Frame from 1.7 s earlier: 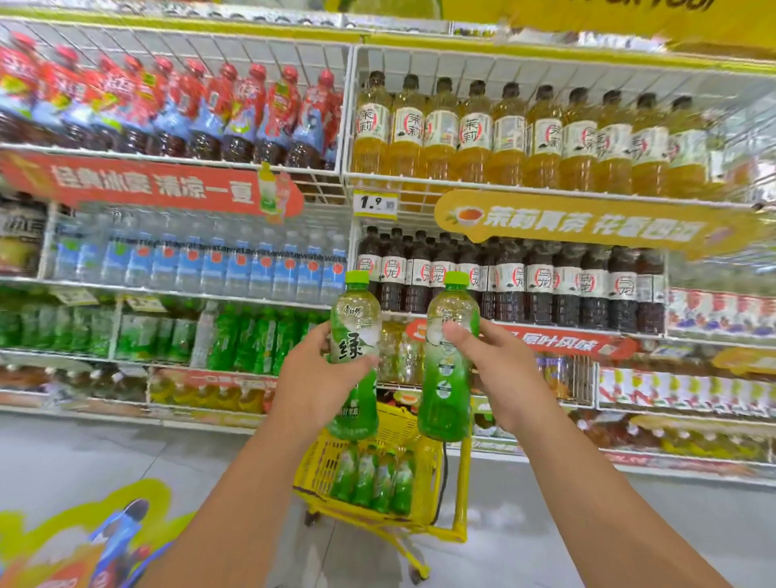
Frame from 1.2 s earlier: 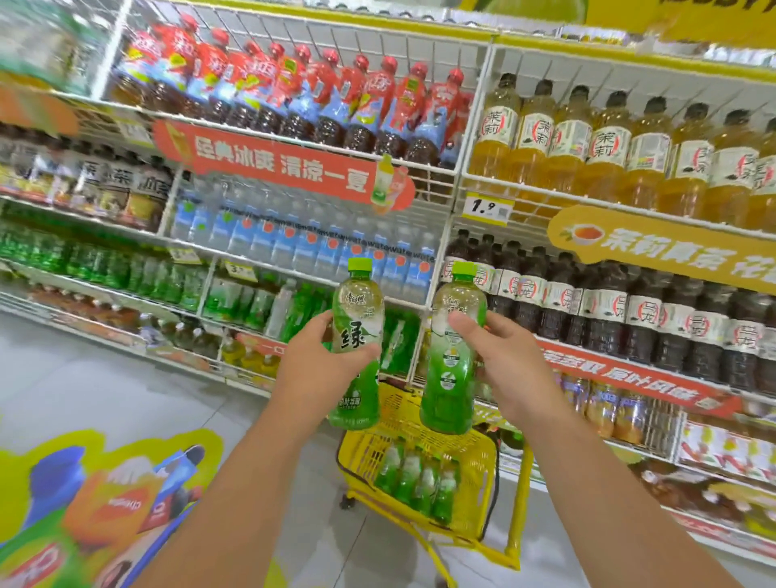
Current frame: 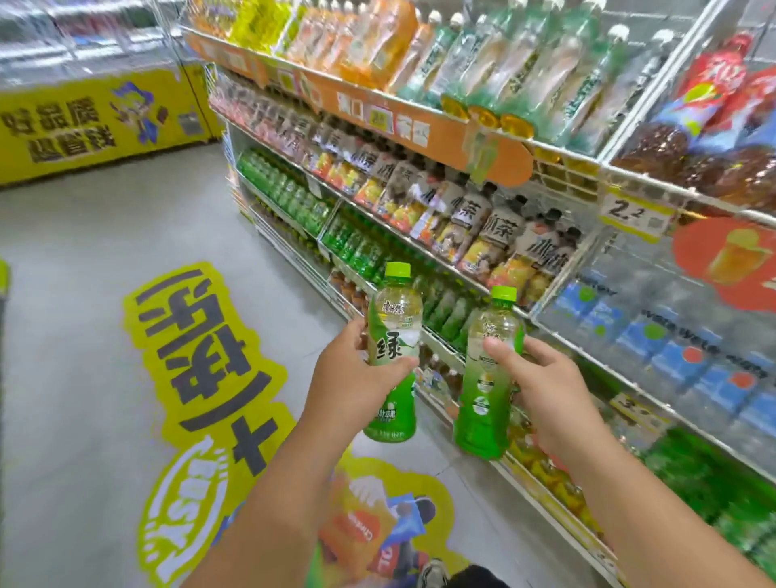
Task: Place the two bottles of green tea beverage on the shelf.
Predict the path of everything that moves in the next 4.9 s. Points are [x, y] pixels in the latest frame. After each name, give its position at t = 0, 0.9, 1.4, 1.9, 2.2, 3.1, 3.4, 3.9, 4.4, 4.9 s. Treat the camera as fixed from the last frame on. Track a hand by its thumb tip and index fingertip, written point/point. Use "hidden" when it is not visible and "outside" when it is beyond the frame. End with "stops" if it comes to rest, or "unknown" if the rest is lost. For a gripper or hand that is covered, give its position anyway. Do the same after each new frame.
green tea bottle: [394, 353] [325, 209] [360, 257] [384, 286] [405, 281] [425, 282] [424, 282] stops
green tea bottle: [490, 373] [338, 202] [370, 250] [393, 282] [411, 279] [428, 283] stops
left hand: [417, 359]/[395, 333] [352, 243]/[349, 223] [373, 285]/[371, 269] [396, 308]/[392, 293] [416, 300]/[414, 289] [436, 300]/[431, 280] [436, 299]/[432, 276] [428, 299]/[428, 279] [410, 298]/[420, 281] [387, 276]/[399, 261]
right hand: [488, 338]/[492, 339] [388, 245]/[396, 246] [394, 282]/[402, 285] [411, 303]/[419, 308] [430, 297]/[433, 300] [440, 289]/[453, 300] [443, 294]/[453, 302] [437, 297]/[447, 313] [420, 302]/[446, 292] [398, 276]/[429, 277]

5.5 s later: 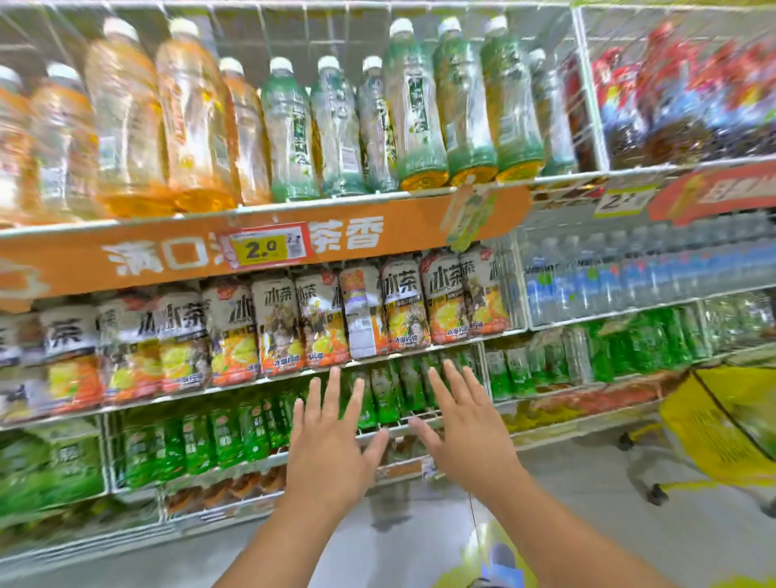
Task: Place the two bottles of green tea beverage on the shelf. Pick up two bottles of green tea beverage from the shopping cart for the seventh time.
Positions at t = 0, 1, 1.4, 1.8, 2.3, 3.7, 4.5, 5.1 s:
left hand: [388, 423]/[360, 373] [676, 442]/[642, 365] outside outside outside outside [775, 422]/[746, 398] [738, 442]/[709, 437]
right hand: [411, 412]/[433, 362] [737, 470]/[761, 429] outside outside outside outside outside/[763, 406] [738, 433]/[740, 435]

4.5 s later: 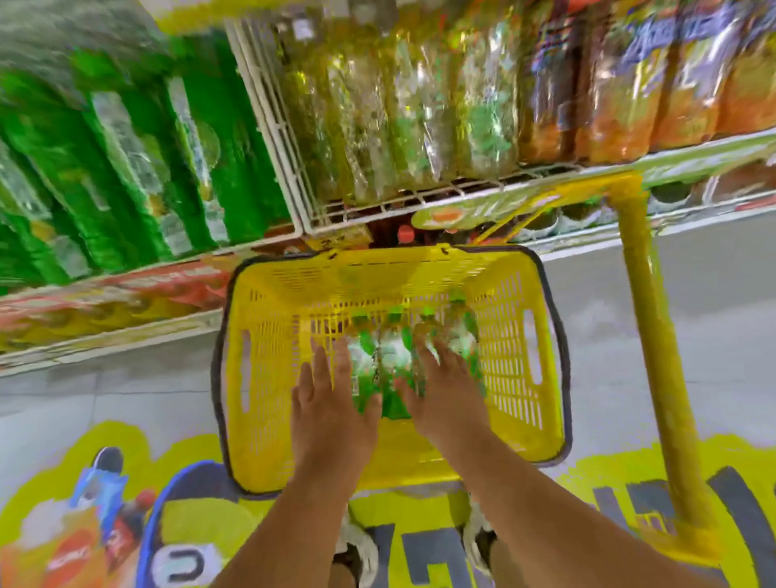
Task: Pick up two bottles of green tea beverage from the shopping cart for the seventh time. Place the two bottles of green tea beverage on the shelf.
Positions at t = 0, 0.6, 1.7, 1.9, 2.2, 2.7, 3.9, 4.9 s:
green tea bottle: [363, 361] [361, 360] [338, 342] [302, 345] hidden hidden hidden hidden
green tea bottle: [395, 361] [394, 359] [435, 347] [469, 351] hidden hidden hidden hidden
left hand: [377, 386]/[335, 335] [378, 382]/[351, 365] [359, 361]/[333, 346] [349, 390]/[297, 339] unknown
right hand: [397, 375]/[421, 334] [388, 366]/[402, 365] [414, 362]/[429, 350] [435, 385]/[457, 352] unknown

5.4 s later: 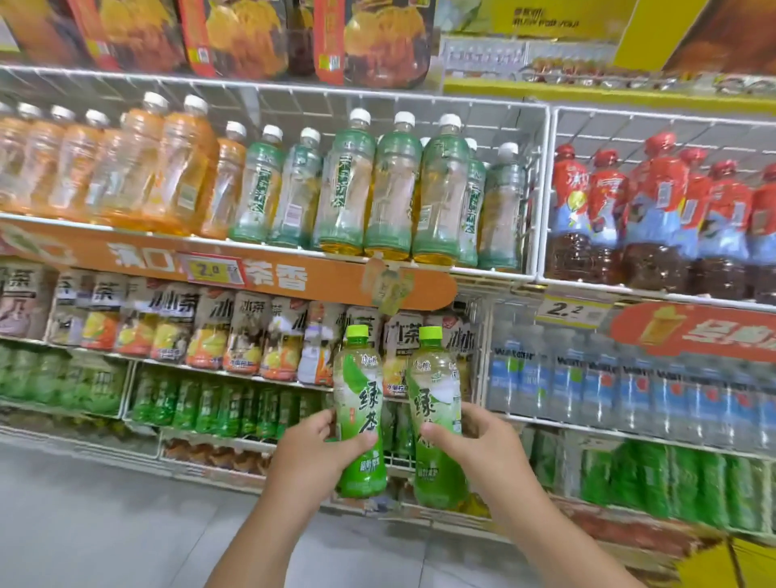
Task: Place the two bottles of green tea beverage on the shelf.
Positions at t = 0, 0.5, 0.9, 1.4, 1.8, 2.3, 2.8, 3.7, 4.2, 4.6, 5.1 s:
green tea bottle: [360, 411] [362, 434] [360, 435] [374, 420] [375, 414] [375, 415] [371, 420] [371, 420] [371, 420] [371, 420] hidden
green tea bottle: [435, 416] [401, 443] [384, 446] [392, 424] [392, 419] [389, 417] [386, 422] [386, 422] [386, 422] hidden hidden
left hand: [383, 434]/[364, 415] [372, 474]/[365, 459] [369, 465]/[364, 456] [381, 430]/[365, 422] [383, 428]/[369, 425] [377, 431]/[364, 423] [372, 441]/[366, 418] [364, 453]/[355, 423] [375, 463]/[367, 422] [381, 442]/[377, 390] [474, 477]/[476, 405]
right hand: [415, 416]/[437, 389] [398, 480]/[407, 470] [386, 474]/[393, 468] [391, 430]/[402, 429] [390, 423]/[404, 422] [387, 427]/[407, 420] [390, 432]/[410, 415] [382, 453]/[404, 428] [393, 460]/[428, 425] [396, 466]/[442, 430] [509, 499]/[570, 462]

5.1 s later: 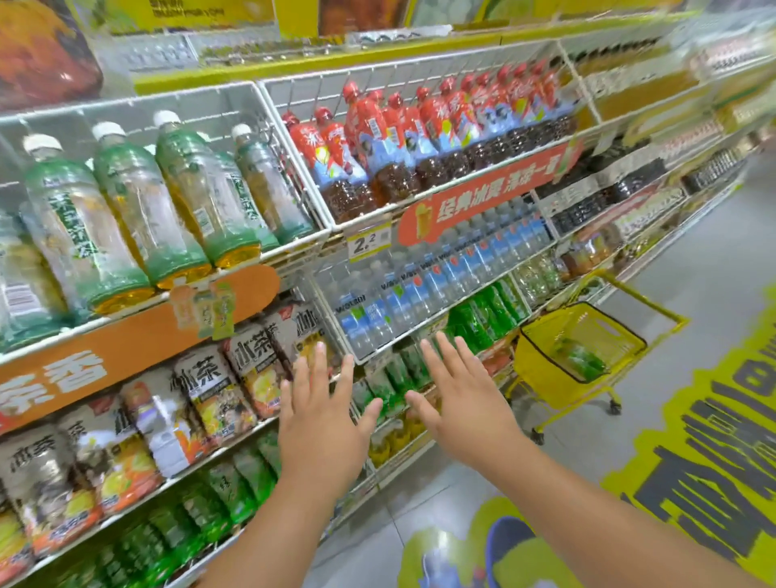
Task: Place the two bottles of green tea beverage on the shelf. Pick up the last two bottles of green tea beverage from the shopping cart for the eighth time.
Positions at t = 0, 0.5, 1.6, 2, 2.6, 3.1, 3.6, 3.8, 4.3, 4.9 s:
left hand: [387, 394]/[355, 347] [650, 330]/[605, 285] [740, 236]/[711, 227] [731, 224]/[693, 221] [658, 254]/[629, 253] [603, 325]/[582, 320] [591, 352]/[569, 348] [587, 356]/[565, 355] [585, 364]/[573, 366] [581, 353]/[570, 352]
right hand: [417, 388]/[432, 336] [695, 337]/[696, 300] outside [766, 229]/[766, 220] [671, 257]/[663, 245] [605, 323]/[596, 312] [584, 345]/[580, 336] [579, 349]/[581, 349] [576, 357]/[579, 355] [576, 349]/[580, 350]

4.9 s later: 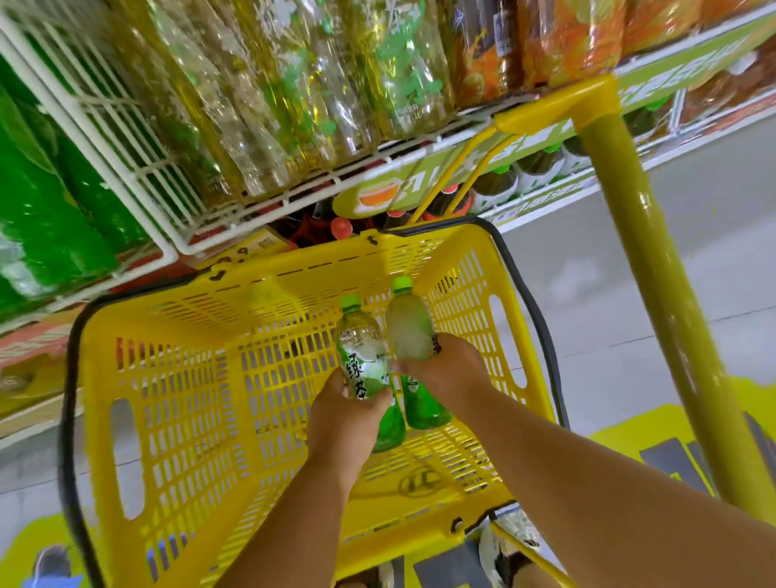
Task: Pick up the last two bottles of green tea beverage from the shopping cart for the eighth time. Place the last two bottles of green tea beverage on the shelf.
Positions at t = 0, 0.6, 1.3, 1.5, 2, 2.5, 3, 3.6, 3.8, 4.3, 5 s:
green tea bottle: [415, 352] [724, 417] hidden hidden hidden hidden hidden hidden hidden hidden hidden

